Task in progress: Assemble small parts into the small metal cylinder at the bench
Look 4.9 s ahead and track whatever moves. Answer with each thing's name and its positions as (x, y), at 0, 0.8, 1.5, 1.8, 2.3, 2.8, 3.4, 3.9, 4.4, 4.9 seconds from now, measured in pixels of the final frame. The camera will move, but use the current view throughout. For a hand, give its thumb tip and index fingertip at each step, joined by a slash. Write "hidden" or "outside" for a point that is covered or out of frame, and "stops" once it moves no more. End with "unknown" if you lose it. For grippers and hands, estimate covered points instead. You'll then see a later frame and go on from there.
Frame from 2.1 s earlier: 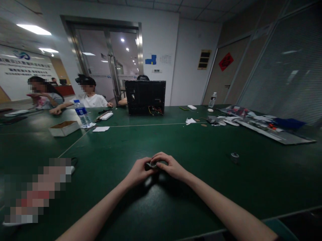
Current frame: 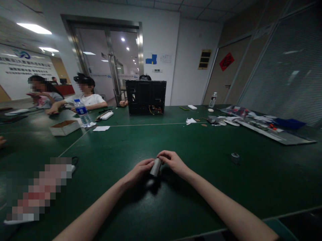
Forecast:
large metal cylinder: (156, 167) (156, 169) (155, 168) (155, 167) (155, 168) (155, 168) (156, 168) (213, 165) (239, 172) (274, 183)
left hand: (155, 162)/(160, 163) (159, 169)/(160, 166) (158, 173)/(157, 165) (158, 173)/(158, 166) (158, 174)/(157, 165) (158, 175)/(157, 165) (155, 180)/(155, 164) (157, 183)/(156, 163) (158, 183)/(156, 164) (157, 180)/(156, 167)
right hand: (159, 158)/(157, 159) (159, 159)/(157, 159) (156, 164)/(156, 164) (156, 163)/(156, 164) (162, 167)/(160, 167) (163, 172)/(160, 171) (155, 176)/(154, 166) (211, 168)/(213, 162) unknown

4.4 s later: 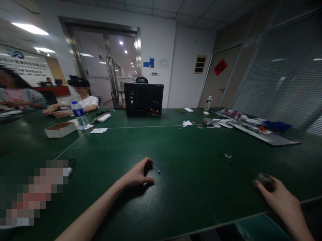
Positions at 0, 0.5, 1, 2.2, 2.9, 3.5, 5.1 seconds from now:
large metal cylinder: (225, 170) (257, 178) stops
left hand: (155, 183)/(154, 165) (154, 181)/(153, 168) (153, 176)/(153, 169) (152, 165)/(150, 166) stops

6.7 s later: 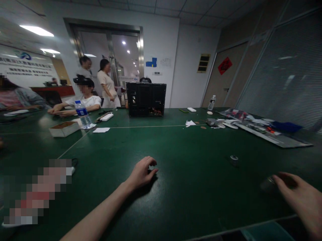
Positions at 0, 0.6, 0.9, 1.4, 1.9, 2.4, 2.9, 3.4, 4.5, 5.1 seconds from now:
small metal cylinder: (233, 160) (214, 156) (205, 154) (155, 162) stops
left hand: (156, 170)/(156, 167) (156, 171)/(157, 168) (156, 171)/(157, 168) (151, 170)/(153, 165) (153, 170)/(155, 164) (153, 164)/(155, 163) (153, 160)/(154, 162) (155, 166)/(155, 162) (154, 162)/(157, 162) (152, 163)/(155, 159)
right hand: (273, 178)/(277, 177) (232, 161)/(229, 153) (207, 155)/(203, 152) (156, 170)/(150, 159) (155, 173)/(151, 158) (153, 175)/(151, 157) (155, 172)/(152, 157) (155, 172)/(153, 157) (157, 171)/(152, 157) (154, 172)/(152, 159)

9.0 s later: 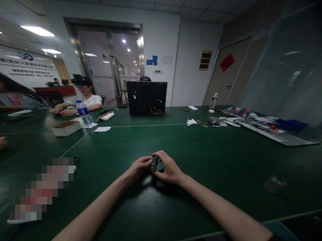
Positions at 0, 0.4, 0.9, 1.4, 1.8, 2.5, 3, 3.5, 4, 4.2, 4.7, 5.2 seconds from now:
small metal cylinder: (154, 163) (154, 163) (151, 162) (152, 165) (151, 166) (149, 168) (149, 168) (150, 168) (151, 166) stops
left hand: (154, 162)/(157, 160) (154, 163)/(157, 161) (154, 167)/(151, 161) (155, 170)/(153, 164) (155, 171)/(153, 165) (151, 172)/(151, 167) (151, 171)/(152, 167) (153, 172)/(152, 166) (154, 171)/(153, 165) (154, 168)/(152, 164) (154, 163)/(153, 166) (155, 165)/(152, 164)
right hand: (155, 172)/(152, 157) (155, 172)/(152, 157) (162, 168)/(150, 159) (155, 165)/(153, 162) (156, 164)/(152, 163) (153, 169)/(151, 166) (153, 167)/(152, 165) (159, 167)/(157, 166) (159, 170)/(154, 163) (158, 175)/(152, 162) (156, 172)/(152, 161) (154, 173)/(151, 160)

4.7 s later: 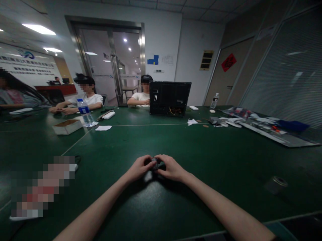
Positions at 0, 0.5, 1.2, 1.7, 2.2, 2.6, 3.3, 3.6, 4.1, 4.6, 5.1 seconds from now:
small metal cylinder: (155, 165) (154, 163) (157, 163) (201, 147) (242, 162) stops
left hand: (156, 162)/(155, 165) (156, 164)/(154, 163) (156, 166)/(155, 163) (159, 168)/(158, 158) (157, 167)/(158, 161) (157, 169)/(158, 163) (156, 170)/(157, 167) (155, 168)/(157, 164) (156, 164)/(157, 163) (156, 161)/(156, 162) (155, 161)/(156, 161)
right hand: (157, 172)/(153, 160) (155, 173)/(153, 160) (156, 166)/(155, 162) (203, 147)/(202, 146) (240, 160)/(243, 160) (226, 154)/(238, 147) (160, 168)/(158, 169) (157, 162)/(156, 163) (159, 159)/(157, 164) stops

